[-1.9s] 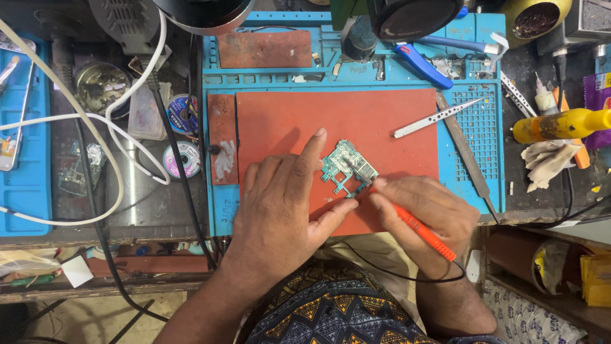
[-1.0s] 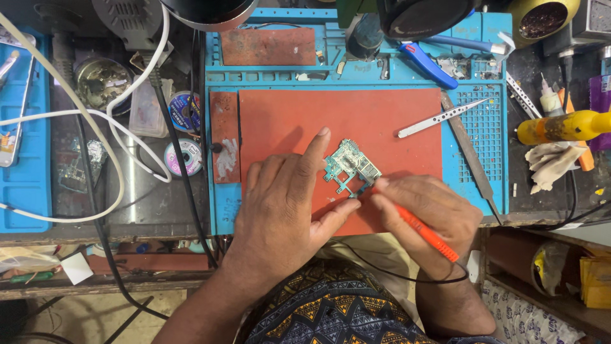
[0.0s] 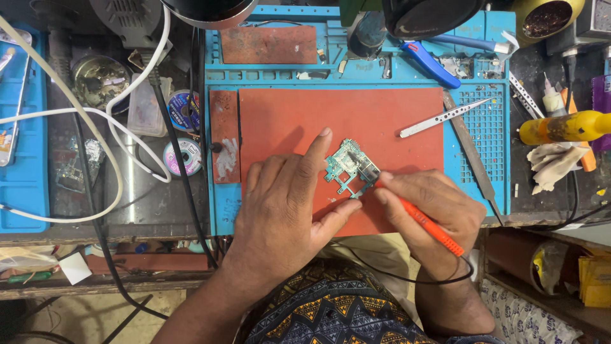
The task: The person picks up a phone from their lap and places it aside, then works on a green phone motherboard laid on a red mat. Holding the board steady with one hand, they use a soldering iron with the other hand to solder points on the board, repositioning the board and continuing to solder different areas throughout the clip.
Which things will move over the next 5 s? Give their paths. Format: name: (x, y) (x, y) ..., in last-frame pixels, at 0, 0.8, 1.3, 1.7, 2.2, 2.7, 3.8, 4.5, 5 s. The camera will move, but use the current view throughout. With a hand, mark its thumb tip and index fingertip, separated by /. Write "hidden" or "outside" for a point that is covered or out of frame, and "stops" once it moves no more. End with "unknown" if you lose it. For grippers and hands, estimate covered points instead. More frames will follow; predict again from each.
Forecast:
green phone motherboard: (351, 166) (351, 167) (352, 167) (351, 167) (350, 168) (360, 174) (344, 156) stops
orange-handled soldering iron: (410, 208) (404, 210) (396, 215) (399, 216) (405, 210) (446, 220) (405, 223) stops
left hand: (354, 209)/(324, 128) (356, 211)/(324, 130) (354, 211)/(323, 131) (354, 213)/(323, 131) (357, 212)/(323, 131) (343, 206)/(342, 134) (340, 197)/(317, 120) (321, 189)/(320, 127) (319, 178)/(321, 131)
right hand: (376, 197)/(383, 175) (372, 200)/(378, 178) (371, 199)/(378, 176) (374, 198)/(380, 176) (376, 200)/(381, 179) (428, 195)/(424, 188) (376, 202)/(380, 186) (378, 205)/(381, 192) (382, 202)/(385, 189)

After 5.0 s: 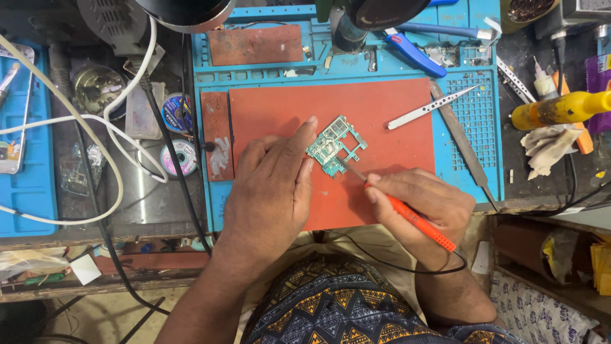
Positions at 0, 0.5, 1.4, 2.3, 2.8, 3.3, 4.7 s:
orange-handled soldering iron: (399, 207) (400, 203) (394, 210) (392, 212) (384, 214) (392, 207) (390, 204)
right hand: (375, 187)/(377, 173) (372, 187)/(374, 174) (365, 195)/(369, 180) (362, 197)/(367, 184) (364, 195)/(366, 182) (367, 190)/(370, 176) (360, 191)/(364, 175)

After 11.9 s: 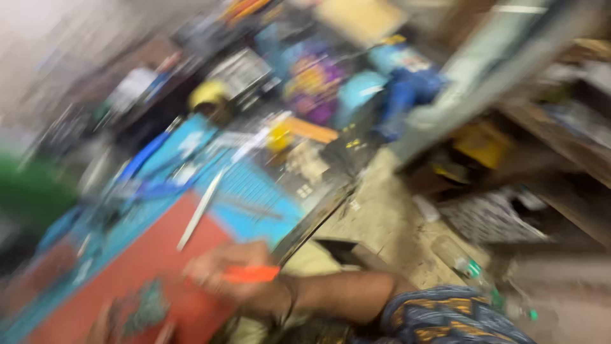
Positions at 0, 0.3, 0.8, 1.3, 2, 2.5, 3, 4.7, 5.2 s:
green phone motherboard: (146, 308) (142, 315) (142, 320) (142, 314) (141, 312) (139, 311) (141, 309) hidden hidden
orange-handled soldering iron: (234, 274) (247, 254) (242, 292) (229, 293) (222, 293) (220, 291) (214, 302) (248, 198) (249, 237)
left hand: (167, 311)/(114, 288) (162, 336)/(98, 312) (172, 336)/(105, 312) (169, 328)/(106, 305) (169, 325)/(106, 302) (169, 323)/(106, 301) (173, 322)/(108, 301) unknown
right hand: (204, 285)/(197, 280) (222, 251)/(216, 245) (220, 296)/(212, 284) (205, 296)/(199, 286) (200, 295)/(191, 284) (198, 297)/(189, 289) (192, 300)/(183, 292) (273, 177)/(243, 192) (269, 216)/(241, 237)

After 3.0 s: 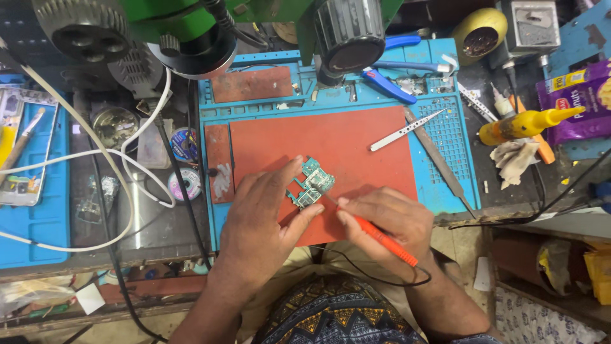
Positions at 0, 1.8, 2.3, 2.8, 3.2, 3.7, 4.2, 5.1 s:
green phone motherboard: (311, 183) hidden hidden (310, 168) (325, 183) (319, 182) (319, 179) (316, 175)
orange-handled soldering iron: (368, 227) (441, 163) (403, 194) (399, 197) (410, 233) (382, 228) (383, 227) (389, 213)
right hand: (347, 209)/(349, 198) (475, 163)/(443, 155) (429, 189)/(401, 189) (424, 190)/(396, 191) (390, 218)/(383, 207) (359, 216)/(359, 203) (360, 213)/(360, 199) (361, 208)/(362, 193)

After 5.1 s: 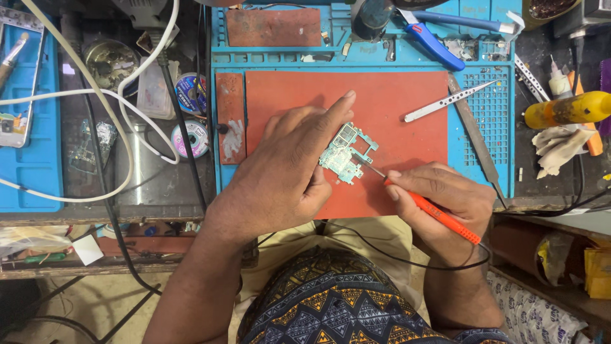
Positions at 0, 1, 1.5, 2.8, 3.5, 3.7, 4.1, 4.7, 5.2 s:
orange-handled soldering iron: (420, 202) (413, 201) (403, 205) (398, 200) (399, 198) (400, 196) (400, 199) stops
right hand: (388, 193)/(392, 177) (383, 192)/(386, 173) (382, 191)/(384, 176) (371, 187)/(374, 166) (370, 186)/(375, 164) (373, 186)/(378, 164) (371, 195)/(374, 175) stops

